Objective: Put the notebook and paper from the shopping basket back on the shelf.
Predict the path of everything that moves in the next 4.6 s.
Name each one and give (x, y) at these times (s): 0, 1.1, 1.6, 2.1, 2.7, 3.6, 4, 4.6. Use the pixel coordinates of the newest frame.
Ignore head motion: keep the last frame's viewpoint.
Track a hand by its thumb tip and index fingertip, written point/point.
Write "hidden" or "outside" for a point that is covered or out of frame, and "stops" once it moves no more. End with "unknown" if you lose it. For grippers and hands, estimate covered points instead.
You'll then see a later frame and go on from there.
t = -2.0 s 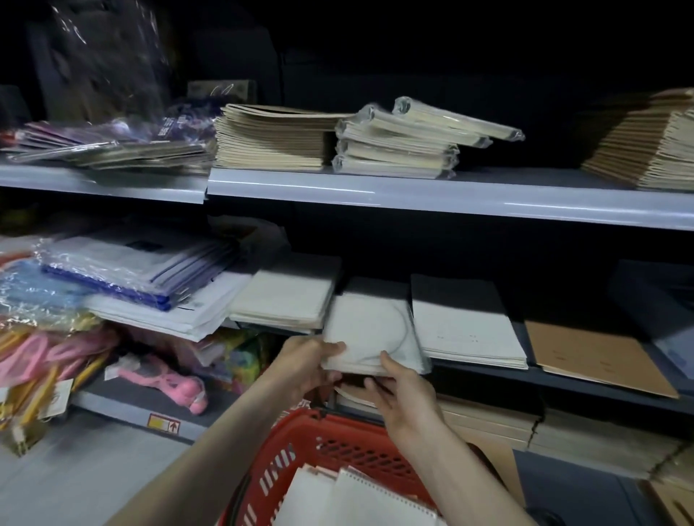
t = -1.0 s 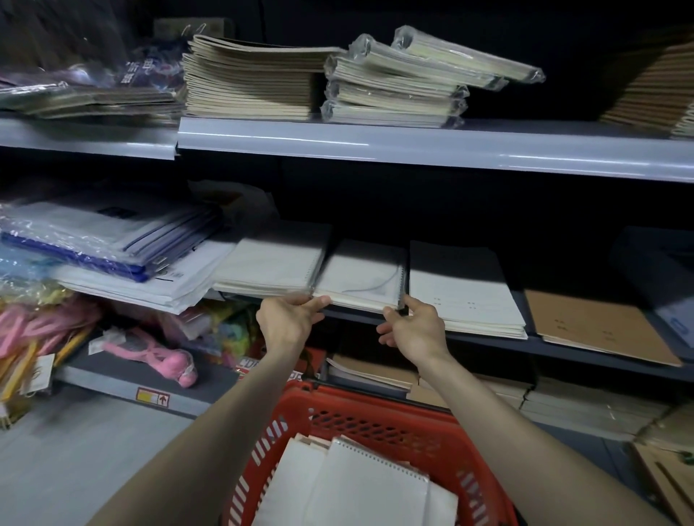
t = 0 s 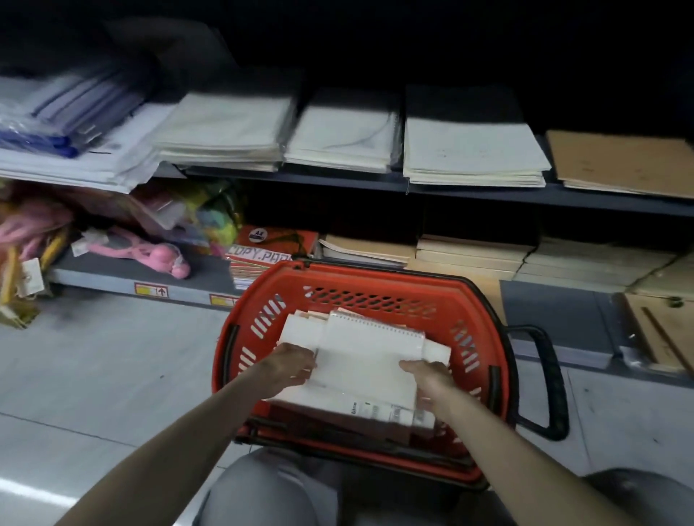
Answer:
white spiral notebook: (368, 359) (406, 147) (343, 126) (346, 116) stops
white notebook with barcode: (307, 369) (307, 369) (307, 369) (307, 369) (334, 369) (337, 351) (376, 307) (554, 157)
left hand: (314, 365)/(317, 365) (296, 145)/(310, 154) (310, 175)/(278, 164) (305, 148)/(293, 136) (289, 337)/(289, 326) (290, 336)/(283, 328) (303, 255)/(295, 251) (521, 189)/(517, 175)
right hand: (398, 361)/(409, 369) (444, 177)/(444, 163) (393, 180)/(404, 168) (386, 151)/(399, 133) (411, 359)/(421, 366) (381, 351)/(381, 337) (435, 297)/(426, 297) (592, 196)/(564, 194)

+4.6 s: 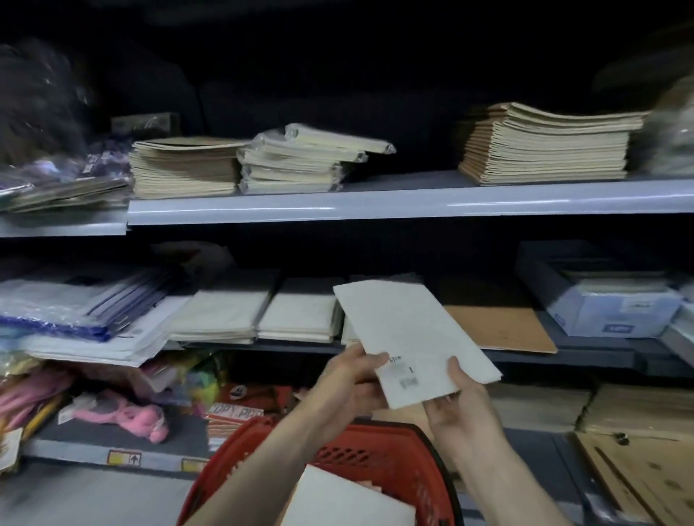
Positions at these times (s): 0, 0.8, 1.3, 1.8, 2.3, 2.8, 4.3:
white notebook with barcode: (412, 336) (384, 311) (386, 307) (388, 306) (388, 306) (388, 306) hidden
white notebook with barcode: (347, 505) (347, 505) (347, 505) (347, 505) (322, 521) (339, 434) (385, 303)
left hand: (388, 359)/(392, 349) (363, 331)/(336, 320) (351, 334)/(341, 326) (302, 498)/(298, 504) outside/(286, 525) (291, 438)/(295, 433) (361, 328)/(340, 323)
right hand: (443, 359)/(436, 356) (420, 332)/(430, 324) (418, 326)/(421, 324) (381, 489)/(390, 498) (394, 524)/(417, 506) (393, 385)/(397, 381) (423, 330)/(435, 320)

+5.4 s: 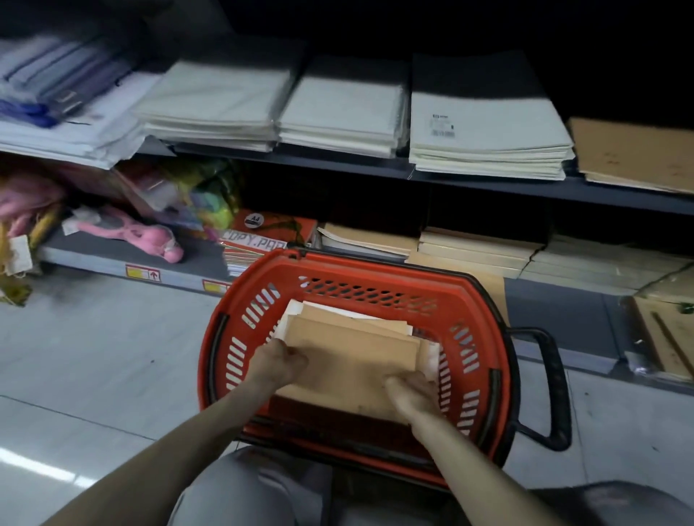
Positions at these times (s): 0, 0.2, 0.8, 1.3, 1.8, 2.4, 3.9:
brown kraft notebooks: (347, 367) (349, 374) (345, 368) (342, 363) (344, 358) (381, 311) (670, 142)
right hand: (388, 375)/(395, 380) (401, 372)/(428, 371) unknown

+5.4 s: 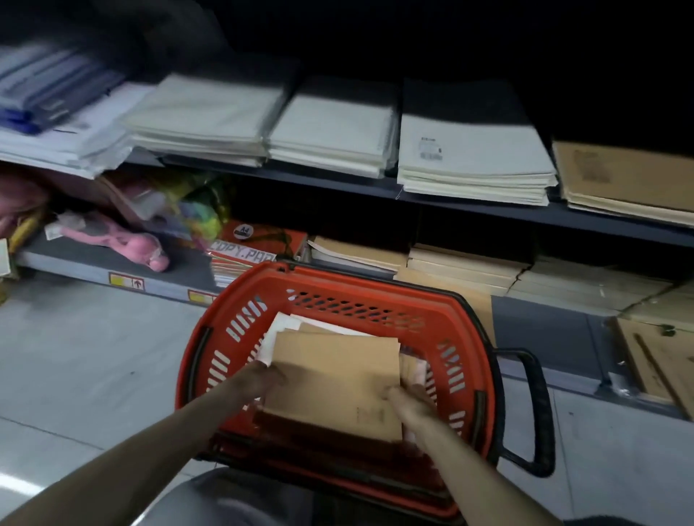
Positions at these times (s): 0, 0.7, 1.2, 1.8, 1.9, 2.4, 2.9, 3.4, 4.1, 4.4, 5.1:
brown kraft notebooks: (334, 383) (335, 353) (416, 266) (670, 228) (658, 235) (634, 172) (613, 162) (622, 172) stops
brown kraft notebooks: hidden hidden (363, 368) (363, 368) (363, 368) (363, 368) (363, 368) (363, 368) (348, 380) (342, 385) (413, 257)
left hand: (286, 383)/(281, 385) (288, 331)/(286, 314) (334, 221)/(339, 198) outside outside/(689, 280) (629, 203)/(607, 180) (603, 198)/(578, 201) (377, 229)/(372, 253) unknown
right hand: (381, 395)/(389, 394) (383, 346)/(404, 354) (544, 276)/(515, 268) outside outside outside outside (531, 294)/(522, 306) unknown

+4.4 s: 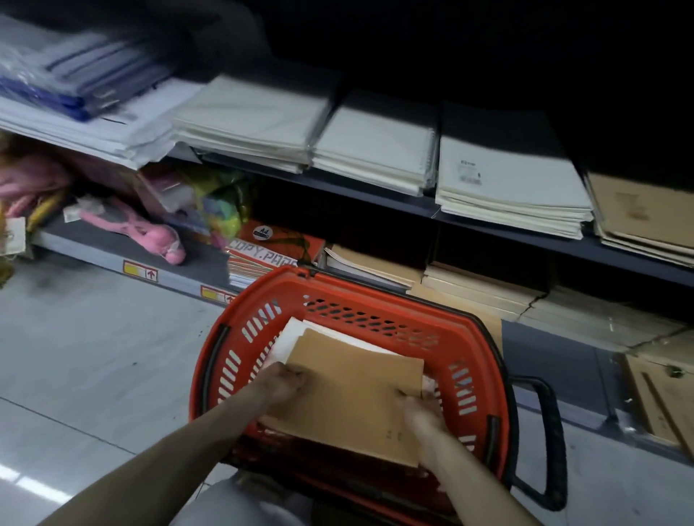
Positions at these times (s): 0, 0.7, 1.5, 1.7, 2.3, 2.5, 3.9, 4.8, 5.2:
brown kraft notebooks: (347, 396) (438, 276) (655, 250) (649, 230) (630, 204) (634, 205) (640, 208) stops
white notebook with barcode: (284, 343) (284, 343) (284, 343) (284, 343) (284, 343) (284, 343) (334, 392) (353, 401) (340, 395)
left hand: (305, 372)/(301, 383) (385, 236)/(365, 258) outside/(684, 282) outside (656, 229)/(611, 214) (660, 231)/(618, 206) (297, 390)/(276, 361) (302, 384)/(294, 378) (283, 394)/(277, 389)
right hand: (390, 386)/(398, 382) (589, 284)/(569, 282) outside outside outside outside (366, 393)/(386, 397) (403, 402)/(402, 390) (375, 409)/(382, 415)

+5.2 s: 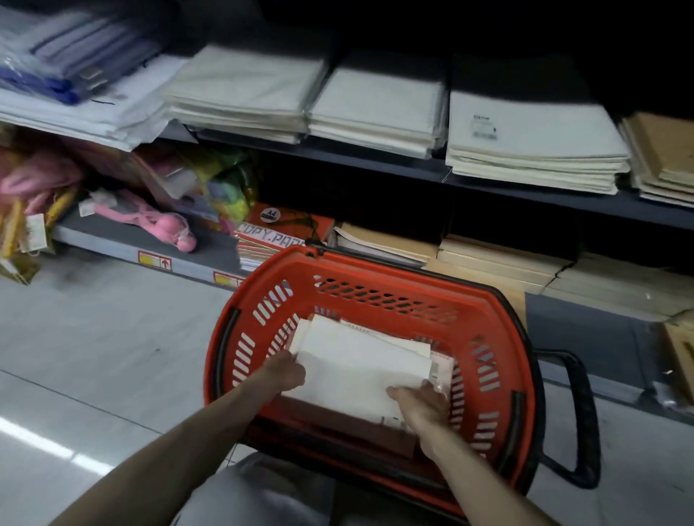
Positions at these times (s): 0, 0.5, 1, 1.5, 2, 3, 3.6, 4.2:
white notebook with barcode: (356, 374) (345, 370) (374, 336) (521, 185) (567, 128) (536, 103) (538, 91) (538, 91)
white notebook with barcode: (401, 344) (401, 344) (401, 344) (401, 344) (401, 344) (401, 344) (401, 344) (364, 375)
left hand: (298, 375)/(292, 370) (302, 369)/(296, 345) (310, 333)/(322, 299) (362, 137)/(381, 152) (478, 191)/(499, 186) (476, 147)/(444, 151) (435, 230)/(430, 240) (314, 368)/(312, 365)
right hand: (392, 388)/(399, 394) (391, 375)/(402, 385) (428, 325)/(438, 330) (619, 202)/(619, 199) (634, 227)/(642, 212) (615, 144)/(626, 139) (524, 228)/(517, 237) (413, 385)/(423, 395)

